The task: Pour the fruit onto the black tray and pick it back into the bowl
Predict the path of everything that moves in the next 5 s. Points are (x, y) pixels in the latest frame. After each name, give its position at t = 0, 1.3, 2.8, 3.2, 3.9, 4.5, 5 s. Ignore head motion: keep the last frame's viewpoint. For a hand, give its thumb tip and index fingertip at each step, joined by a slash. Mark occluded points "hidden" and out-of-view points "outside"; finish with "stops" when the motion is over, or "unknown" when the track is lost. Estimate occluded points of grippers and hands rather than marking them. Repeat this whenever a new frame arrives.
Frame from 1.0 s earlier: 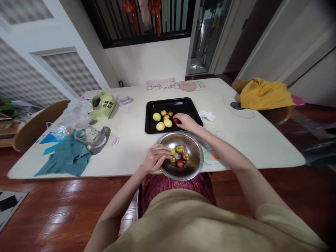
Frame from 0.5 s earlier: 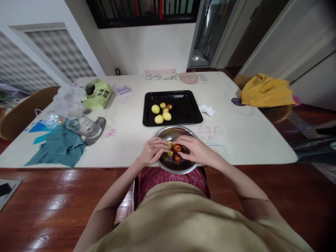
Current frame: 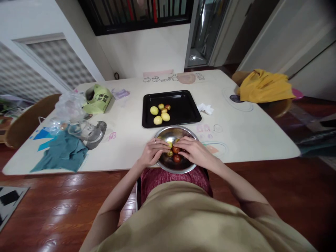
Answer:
mottled yellow-brown jujube: (168, 107) (172, 105) (173, 137) stops
mottled yellow-brown jujube: (164, 111) (164, 111) (164, 111) (164, 111) (164, 111) (170, 111) (184, 133)
left hand: (163, 151)/(173, 152) (171, 110)/(174, 107) (170, 146)/(175, 143) (165, 141)/(172, 144) (166, 145)/(174, 146) stops
right hand: (176, 152)/(171, 149) (195, 148)/(188, 146) (197, 147)/(189, 145) (199, 143)/(189, 143) (175, 113)/(167, 110) (171, 115)/(167, 113) (184, 136)/(179, 130)

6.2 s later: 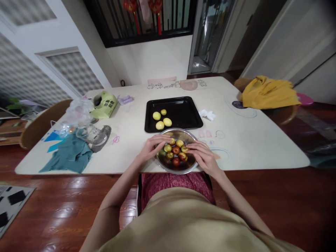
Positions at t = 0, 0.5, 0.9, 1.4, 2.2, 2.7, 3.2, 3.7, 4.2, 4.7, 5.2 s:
yellow-green jujube: (164, 112) (163, 112) (165, 112) (172, 139) (172, 157) (171, 156) (170, 156) (170, 157) stops
left hand: (165, 143)/(172, 142) (162, 113)/(166, 113) (165, 115)/(167, 112) (174, 143)/(179, 137) (174, 163)/(182, 154) (172, 161)/(179, 151) (170, 160)/(178, 153) (169, 160)/(175, 154) (169, 158)/(173, 152) (161, 127)/(163, 120) (163, 125)/(161, 118)

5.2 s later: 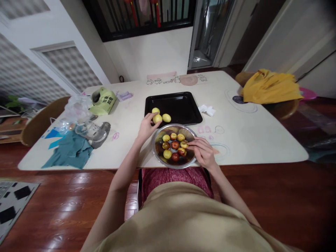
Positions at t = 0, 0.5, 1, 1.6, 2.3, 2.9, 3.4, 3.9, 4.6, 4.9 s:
yellow lemon: (158, 119) (174, 137) (177, 137) (179, 139) stops
yellow lemon: (166, 118) (166, 118) (166, 118) (166, 118) (168, 116) (167, 139) stops
left hand: (162, 121)/(160, 114) (177, 143)/(180, 131) (178, 143)/(180, 130) (164, 138)/(169, 138) (162, 138)/(167, 139) (157, 138)/(162, 140) (161, 140)/(165, 143) (161, 141)/(165, 144) (153, 117)/(158, 112) (154, 117)/(161, 111)
right hand: (194, 148)/(185, 149) (194, 148)/(185, 149) (194, 148)/(185, 149) (186, 125)/(181, 127) (167, 120)/(166, 115) (166, 143)/(161, 135) (166, 145)/(164, 137) (176, 146)/(175, 133) (194, 145)/(187, 141) (195, 145)/(187, 141)

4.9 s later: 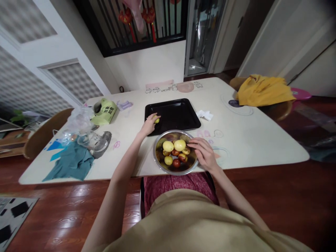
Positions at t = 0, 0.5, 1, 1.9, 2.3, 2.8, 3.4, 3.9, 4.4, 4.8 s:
yellow lemon: (156, 120) (154, 119) (177, 157) stops
left hand: (154, 124)/(161, 117) (159, 123)/(158, 116) (179, 162)/(179, 151) (184, 164)/(182, 149) (179, 162)/(179, 146) (164, 150)/(168, 143) stops

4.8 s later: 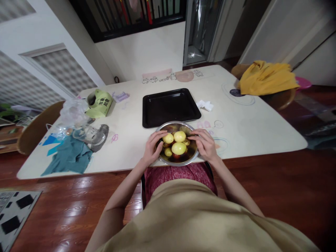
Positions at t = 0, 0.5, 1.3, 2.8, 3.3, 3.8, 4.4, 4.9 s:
stainless steel bowl: (177, 143) (177, 143) (177, 142) hidden hidden (192, 96) (176, 144) (177, 146)
yellow lemon: (180, 137) (180, 137) (180, 137) hidden (160, 107) stops
yellow lemon: (179, 148) (179, 148) (179, 148) hidden (160, 120) stops
small red-brown jujube: (177, 156) (177, 156) hidden hidden hidden (182, 112) stops
left hand: (163, 142)/(169, 135) (163, 143)/(169, 135) (186, 155)/(186, 133) (170, 119)/(160, 103) (169, 119)/(160, 104) (169, 119)/(159, 105) (154, 133)/(159, 121) (161, 141)/(171, 133)

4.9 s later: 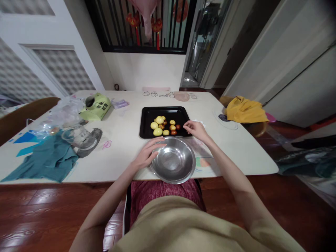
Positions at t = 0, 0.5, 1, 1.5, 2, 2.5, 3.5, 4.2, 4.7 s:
small red-brown jujube: (174, 132) (174, 132) (174, 132) (174, 132) (173, 133) (177, 131) (169, 153) (176, 164) (176, 164)
small red-brown jujube: (178, 127) (180, 126) (174, 155) stops
left hand: (158, 152)/(168, 146) (158, 152)/(168, 148) (157, 153)/(167, 148) (157, 153)/(166, 148) (157, 153)/(167, 147) (157, 153)/(167, 148) (156, 152)/(166, 149) (169, 133)/(175, 130) (176, 134)/(181, 133)
right hand: (182, 128)/(182, 129) (179, 130)/(178, 125) (174, 160)/(171, 154) (173, 154)/(172, 149) (173, 133)/(169, 133) (176, 133)/(174, 131) (170, 156)/(166, 153) (186, 159)/(181, 158) (187, 159)/(181, 159)

